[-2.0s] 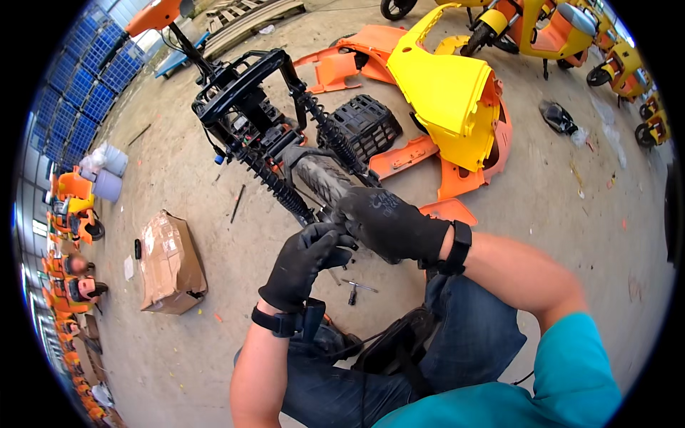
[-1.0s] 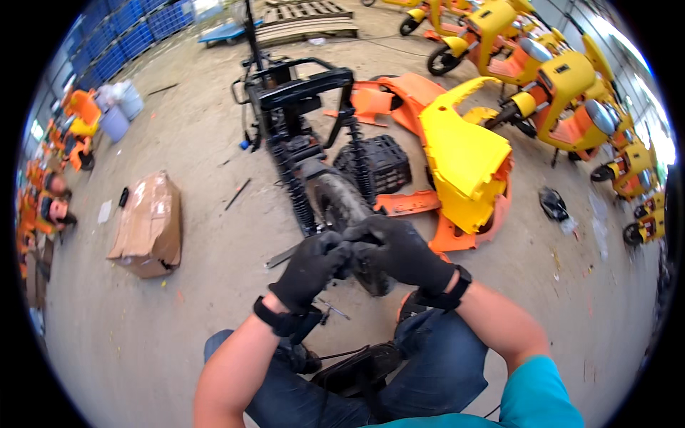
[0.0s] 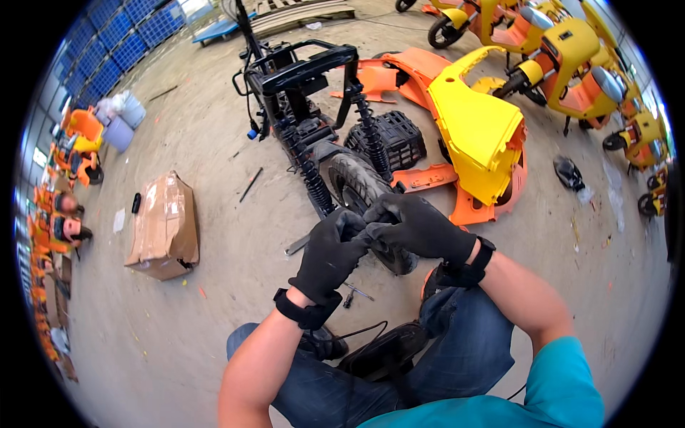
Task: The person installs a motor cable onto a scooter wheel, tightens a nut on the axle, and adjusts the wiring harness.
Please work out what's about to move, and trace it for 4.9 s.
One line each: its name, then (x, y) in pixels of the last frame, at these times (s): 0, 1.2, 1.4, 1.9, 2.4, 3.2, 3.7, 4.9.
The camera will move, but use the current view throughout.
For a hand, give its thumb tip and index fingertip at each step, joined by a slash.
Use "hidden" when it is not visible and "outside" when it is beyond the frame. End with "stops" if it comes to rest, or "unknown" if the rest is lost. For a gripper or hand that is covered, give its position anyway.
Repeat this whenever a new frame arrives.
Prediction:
motor cable with coiled metal sheath: hidden (400, 199) (400, 199) (398, 211) (395, 212) (397, 200) (398, 192) (382, 194)
left hand: (372, 234)/(366, 228) (338, 218)/(329, 212) (337, 198)/(321, 189) (339, 225)/(349, 205) (338, 227)/(349, 210) (338, 225)/(321, 214) (325, 237)/(326, 214) (363, 190)/(337, 200)
right hand: (375, 231)/(374, 219) (433, 207)/(425, 202) (422, 203)/(415, 197) (398, 194)/(393, 187) (394, 193)/(389, 188) (393, 191)/(389, 187) (407, 208)/(403, 204) (391, 208)/(379, 208)

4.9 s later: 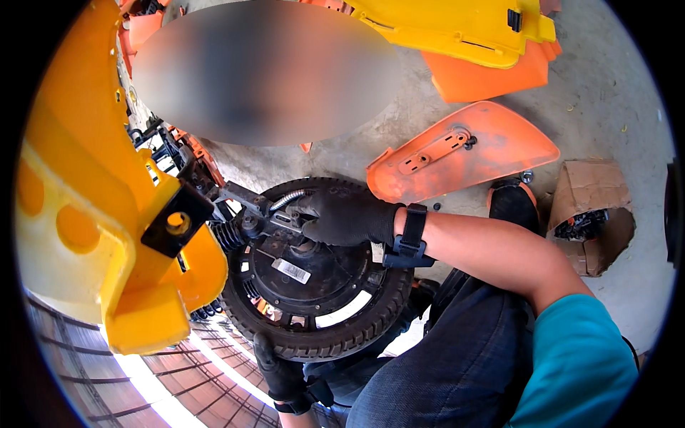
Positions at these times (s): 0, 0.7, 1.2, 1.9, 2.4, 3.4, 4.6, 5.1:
motor cable with coiled metal sheath: (289, 198) (289, 198) hidden hidden hidden hidden hidden (330, 211)
left hand: (256, 338)/(265, 312) (251, 347)/(227, 334) (331, 289)/(295, 248) (328, 288)/(307, 259) (328, 289)/(306, 257) (330, 291)/(308, 254) (328, 290)/(305, 252) (305, 310)/(273, 268)
right hand: (309, 227)/(307, 219) (304, 227)/(293, 216) (310, 233)/(301, 209) (304, 201)/(291, 190) (283, 199)/(276, 196) (287, 202)/(276, 197) (287, 201)/(281, 197) (291, 198)/(286, 194)

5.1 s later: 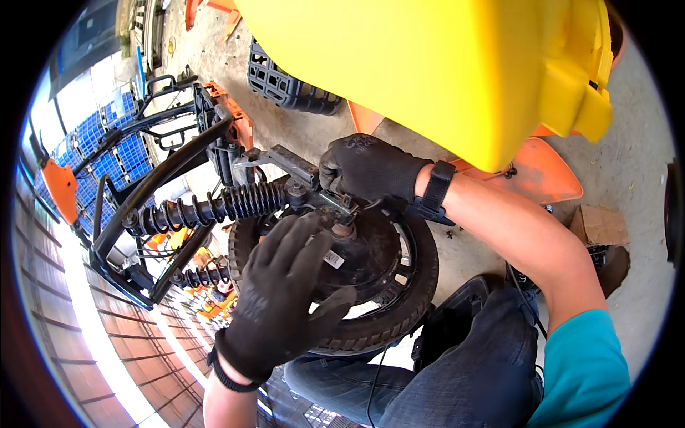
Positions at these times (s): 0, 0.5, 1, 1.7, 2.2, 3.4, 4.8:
left hand: (346, 292)/(325, 239) (364, 334)/(343, 284) (279, 327)/(240, 299) (281, 323)/(238, 294) stops
right hand: (338, 181)/(332, 176) (340, 178)/(332, 177) (342, 178)/(339, 172) (346, 176)/(354, 168) (342, 177)/(343, 167) (342, 176)/(343, 168) (345, 168)/(335, 162)

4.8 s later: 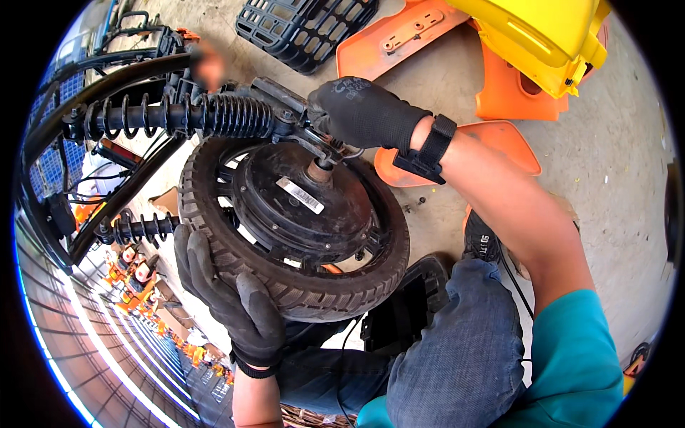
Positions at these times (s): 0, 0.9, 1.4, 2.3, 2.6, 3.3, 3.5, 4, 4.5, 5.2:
motor cable with coiled metal sheath: (353, 154) (331, 122) (330, 120) (332, 120) (335, 120) (347, 123) stops
left hand: (243, 281)/(195, 234) (239, 272)/(191, 238) (244, 264)/(199, 236) (247, 270)/(197, 240) (242, 270)/(209, 241) (249, 265)/(228, 236) (251, 258)/(237, 230) (294, 210)/(222, 203) (295, 222)/(218, 229) (330, 245)/(260, 217)
right hand: (332, 114)/(321, 108) (333, 144)/(340, 141) (332, 141)/(345, 140) (337, 146)/(346, 144) (340, 150)/(351, 148) (512, 189)/(515, 189) (511, 198)/(514, 196) (524, 173)/(526, 172) (249, 291)/(294, 235) (222, 328)/(236, 303)

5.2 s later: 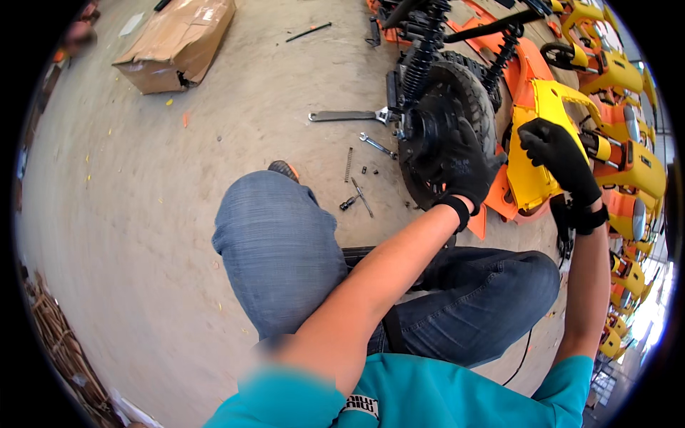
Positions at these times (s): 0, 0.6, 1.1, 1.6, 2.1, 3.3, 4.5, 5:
black socket tool with hex bit: (348, 202) (348, 202) hidden hidden hidden (478, 135) stops
left hand: (503, 159)/(460, 119) (459, 106)/(452, 120) (430, 63)/(408, 44) (473, 122)/(450, 89) (468, 95)/(434, 80) (469, 126)/(470, 109) (475, 131)/(464, 91) (475, 129)/(462, 92)
right hand: (525, 135)/(525, 138) (528, 149)/(515, 137) (347, 196)/(349, 192) (345, 213)/(346, 206) (441, 233)/(431, 226) (478, 140)/(474, 134) (478, 132)/(469, 124) (477, 132)/(471, 122)

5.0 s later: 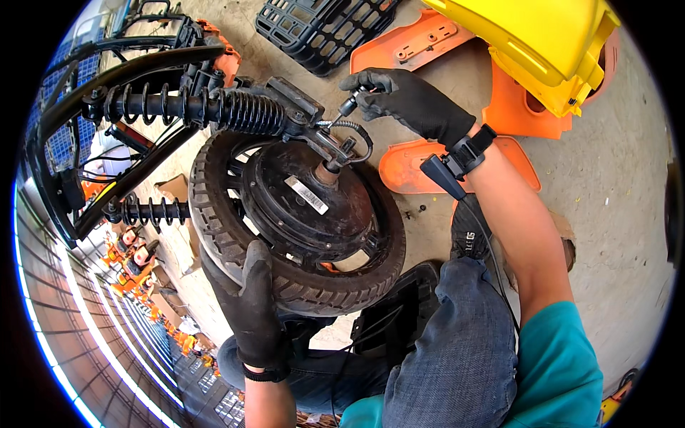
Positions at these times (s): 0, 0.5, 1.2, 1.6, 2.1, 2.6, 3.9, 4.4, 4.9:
left hand: (258, 254)/(217, 222) (262, 256)/(217, 224) (252, 256)/(246, 230) (256, 258)/(249, 233) (251, 255)/(240, 229) (248, 259)/(235, 228) (256, 252)/(221, 220) stops
right hand: (358, 98)/(342, 88) (363, 103)/(343, 87) (357, 99)/(347, 86) (349, 92)/(359, 96) (347, 103)/(334, 91) (342, 97)/(336, 91) (346, 92)/(355, 95) (353, 97)/(347, 94) (350, 87)/(361, 102)

